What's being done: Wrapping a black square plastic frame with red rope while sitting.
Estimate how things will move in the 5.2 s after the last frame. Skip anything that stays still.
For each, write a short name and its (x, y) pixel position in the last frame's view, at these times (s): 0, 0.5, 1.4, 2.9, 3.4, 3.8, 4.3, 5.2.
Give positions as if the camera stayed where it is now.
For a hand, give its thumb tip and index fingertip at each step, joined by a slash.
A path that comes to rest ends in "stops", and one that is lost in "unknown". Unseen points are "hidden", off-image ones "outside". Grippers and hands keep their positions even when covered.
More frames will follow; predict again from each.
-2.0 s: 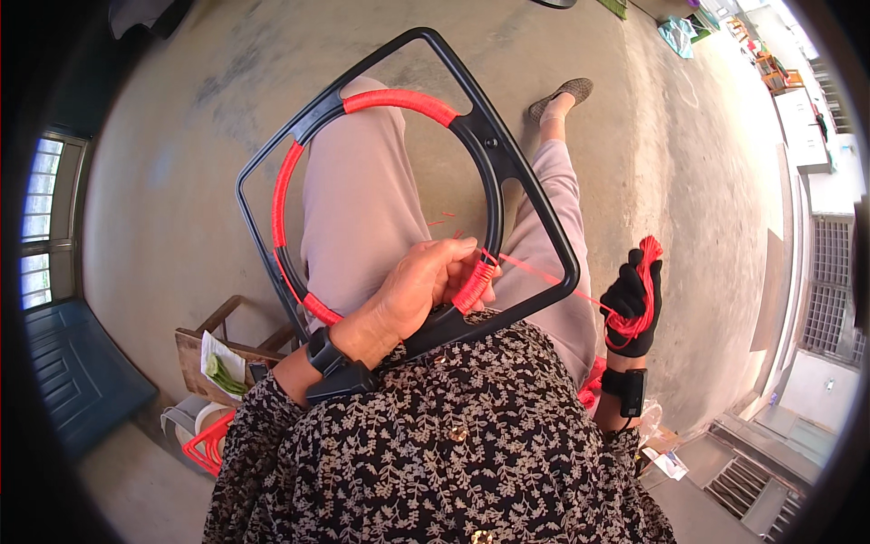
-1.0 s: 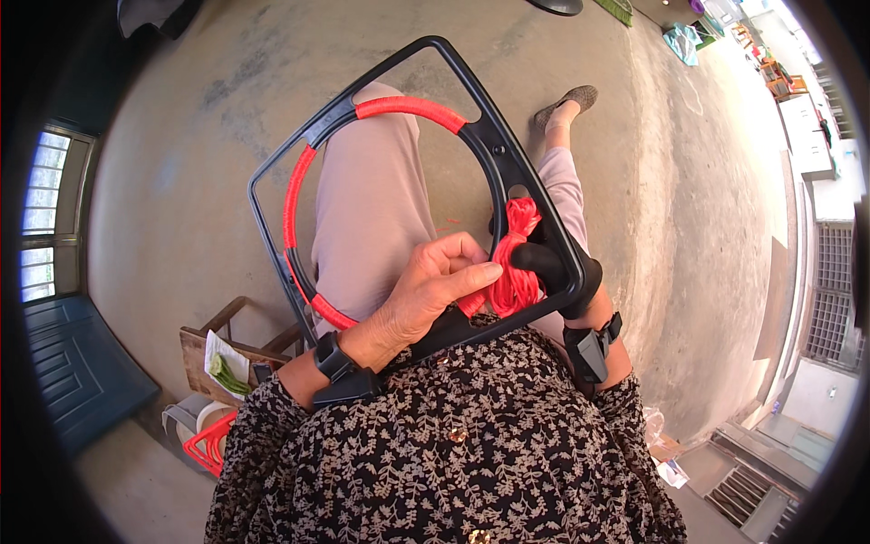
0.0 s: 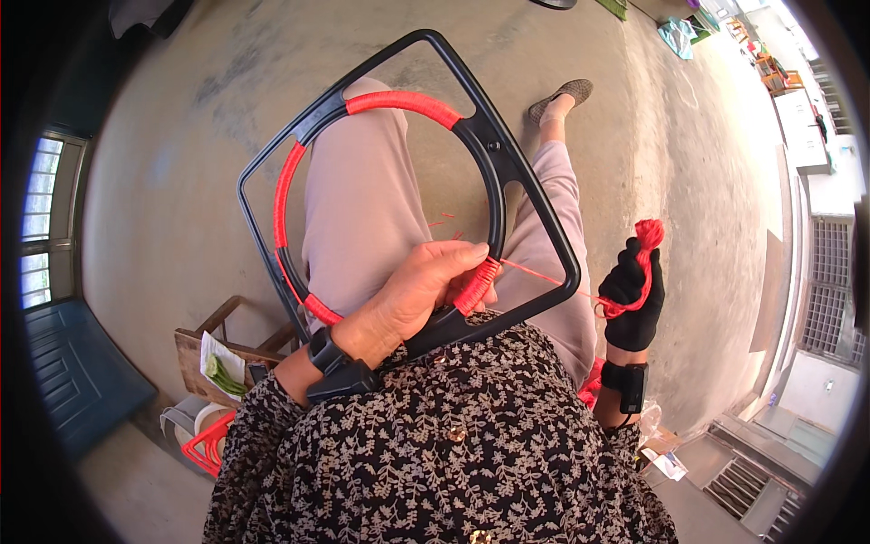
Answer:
red rope bundle: (638, 269) (522, 263) (609, 299) (534, 295) (617, 300) (589, 281) (536, 269) (485, 257)
left hand: (481, 255)/(488, 273) (485, 259)/(484, 268) (483, 250)/(497, 273) (495, 270)/(496, 286) (492, 267)/(491, 271) (496, 267)/(492, 277) (484, 275)/(478, 280) (481, 272)/(484, 277)
right hand: (658, 250)/(637, 242) (527, 255)/(514, 234) (614, 275)/(604, 254) (519, 315)/(514, 276) (640, 255)/(614, 247) (640, 243)/(587, 233) (525, 307)/(506, 256) (492, 244)/(492, 207)

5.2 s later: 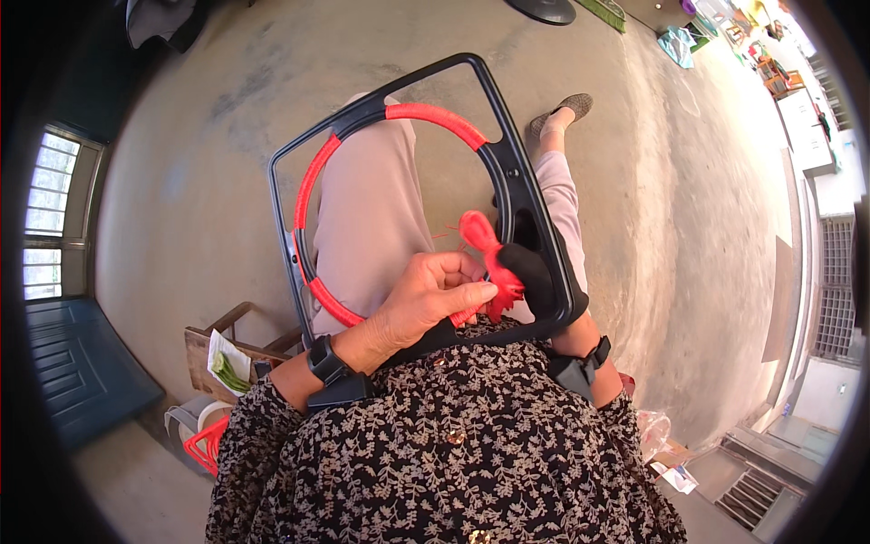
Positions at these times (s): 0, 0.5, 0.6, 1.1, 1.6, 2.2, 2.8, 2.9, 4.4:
red rope bundle: (492, 265) (505, 226) (564, 227) (582, 330) (584, 289) (503, 269) (650, 319) stops
left hand: (487, 281)/(491, 286) (470, 261)/(495, 289) (473, 266)/(496, 293) (485, 264)/(483, 282) (484, 268)/(483, 278) (479, 265)/(492, 277) (474, 266)/(495, 286) (475, 265)/(493, 284) (479, 257)/(498, 281)
right hand: (499, 253)/(500, 216) (580, 222)/(556, 211) (606, 215)/(579, 204) (619, 297)/(588, 293) (608, 276)/(588, 259) (543, 243)/(521, 210) (668, 289)/(646, 282) (669, 292)/(647, 286) (674, 283)/(655, 284)

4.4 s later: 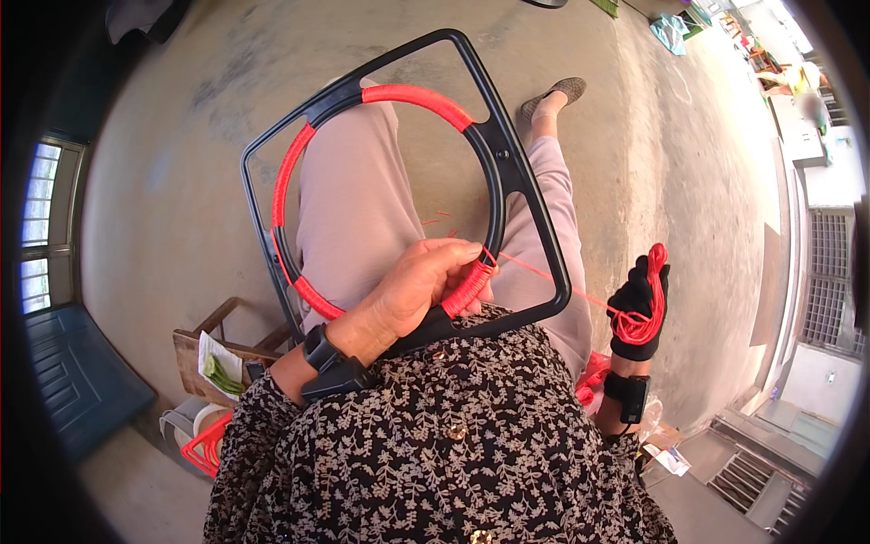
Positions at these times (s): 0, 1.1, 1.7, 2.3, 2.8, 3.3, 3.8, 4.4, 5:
black square plastic frame: (393, 204) (397, 206) (400, 204) (396, 207) (403, 203) (402, 206) (400, 207) (404, 201) (416, 197)
red rope bundle: (646, 302) (505, 256) (476, 248) (641, 297) (577, 286) (474, 261) (468, 241) (590, 320) (538, 293)
left hand: (471, 244)/(491, 269) (474, 232)/(496, 262) (468, 242)/(491, 254) (470, 244)/(496, 275) (479, 259)/(477, 273) (466, 264)/(474, 264) (453, 252)/(468, 258) (472, 257)/(474, 275) (489, 260)/(488, 270)
right hand: (666, 270)/(647, 271) (520, 222)/(505, 205) (514, 223)/(491, 210) (655, 279)/(643, 255) (601, 260)/(579, 252) (493, 219)/(476, 206) (534, 202)/(510, 199) (624, 268)/(601, 273) (542, 285)/(528, 267)

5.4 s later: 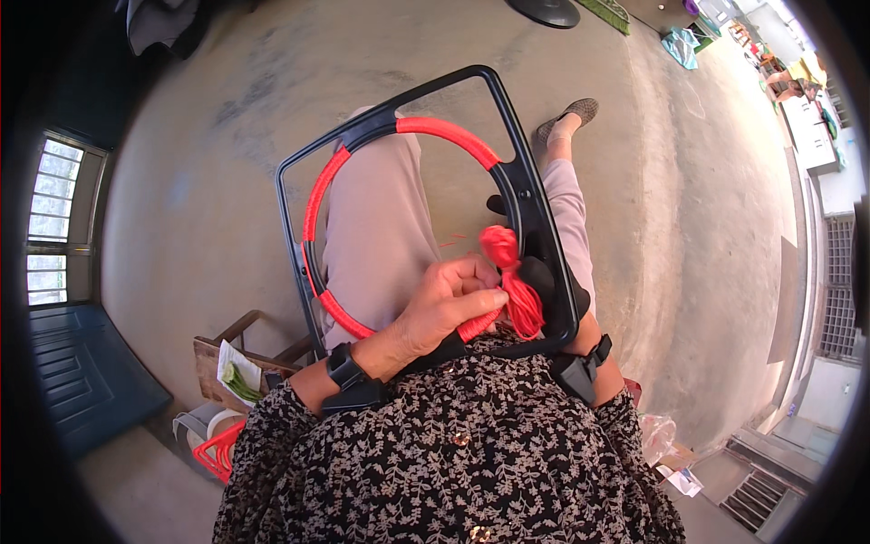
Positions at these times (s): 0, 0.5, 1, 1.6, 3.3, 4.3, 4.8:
red rope bundle: (514, 283) (502, 246) (576, 318) (537, 310) (534, 324) (503, 281) (680, 321)
left hand: (499, 290)/(500, 292) (483, 268)/(504, 283) (495, 268)/(501, 279) (501, 276)/(502, 290) (488, 289)/(487, 302) (475, 259)/(501, 279) (474, 261)/(498, 286)
right hand: (529, 268)/(519, 227) (555, 226)/(529, 222) (597, 281)/(575, 289) (528, 321)/(525, 283) (542, 318)/(527, 290) (566, 215)/(536, 199) (702, 301)/(687, 283)

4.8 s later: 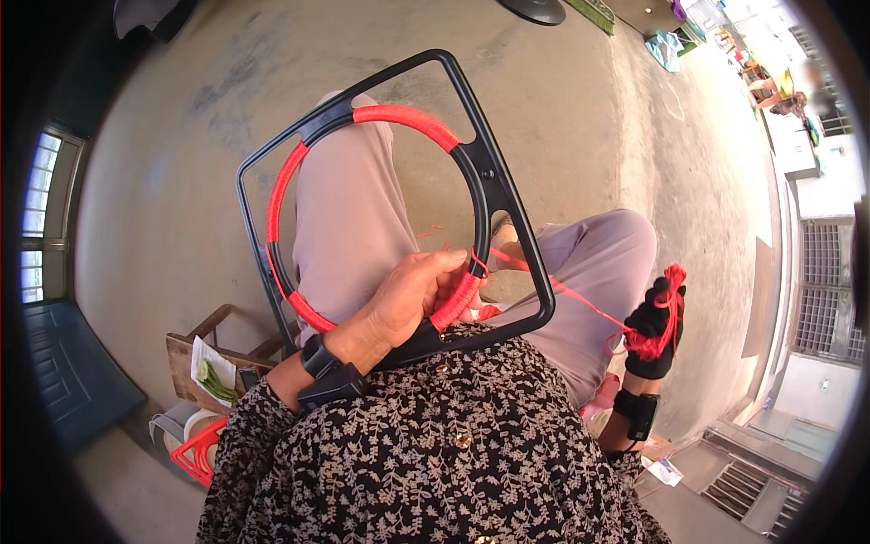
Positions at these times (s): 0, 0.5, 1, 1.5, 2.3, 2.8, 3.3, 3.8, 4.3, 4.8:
red rope bundle: (659, 316) (644, 321) (476, 281) (552, 223) (627, 305) (479, 282) (585, 248) (628, 321) (484, 271) (492, 227)
left hand: (455, 252)/(479, 279) (472, 268)/(471, 281) (480, 282)/(478, 289) (461, 265)/(491, 288) (476, 273)/(473, 286) (471, 272)/(485, 276) (457, 248)/(492, 287) (482, 266)/(480, 278) (485, 280)/(486, 284) (466, 258)/(491, 282)
right hand: (681, 297)/(666, 278) (660, 300)/(642, 287) (495, 287)/(491, 258) (569, 233)/(555, 224) (648, 284)/(628, 276) (490, 270)/(488, 249) (617, 232)/(602, 221) (647, 302)/(627, 290) (500, 285)/(501, 241) (540, 211)/(517, 203)

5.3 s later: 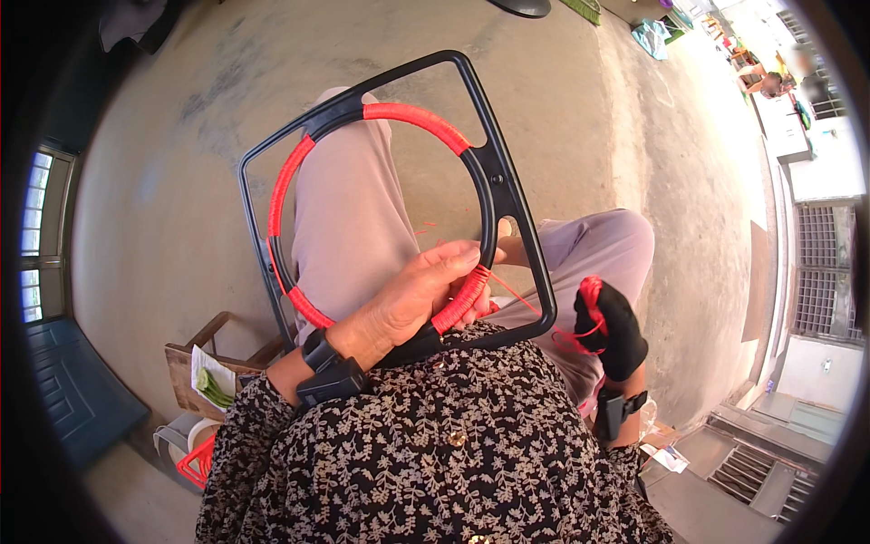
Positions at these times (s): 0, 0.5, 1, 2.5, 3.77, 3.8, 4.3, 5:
black square plastic frame: (385, 220) (384, 227) (387, 227) (390, 206) (388, 202) (386, 201) (387, 199) (382, 191)
red rope bundle: (589, 313) (618, 294) (609, 303) (555, 282) (550, 275) (551, 276) (550, 278) (548, 255)
partly eaten green cucumber: (215, 390) (215, 390) (215, 390) (215, 390) (189, 346) (191, 346) (216, 367) (301, 425)
left hand: (476, 261)/(494, 274) (474, 271)/(475, 282) (482, 280)/(477, 291) (184, 288)/(196, 277) (209, 365)/(186, 327) (214, 368)/(189, 315) outside (295, 515)/(244, 360)
right hand: (601, 287)/(584, 305) (642, 263)/(617, 267) (631, 277)/(614, 270) (536, 280)/(543, 269) (530, 275)/(542, 265) (527, 276)/(540, 267) (537, 288)/(532, 280) (526, 279)/(535, 272)

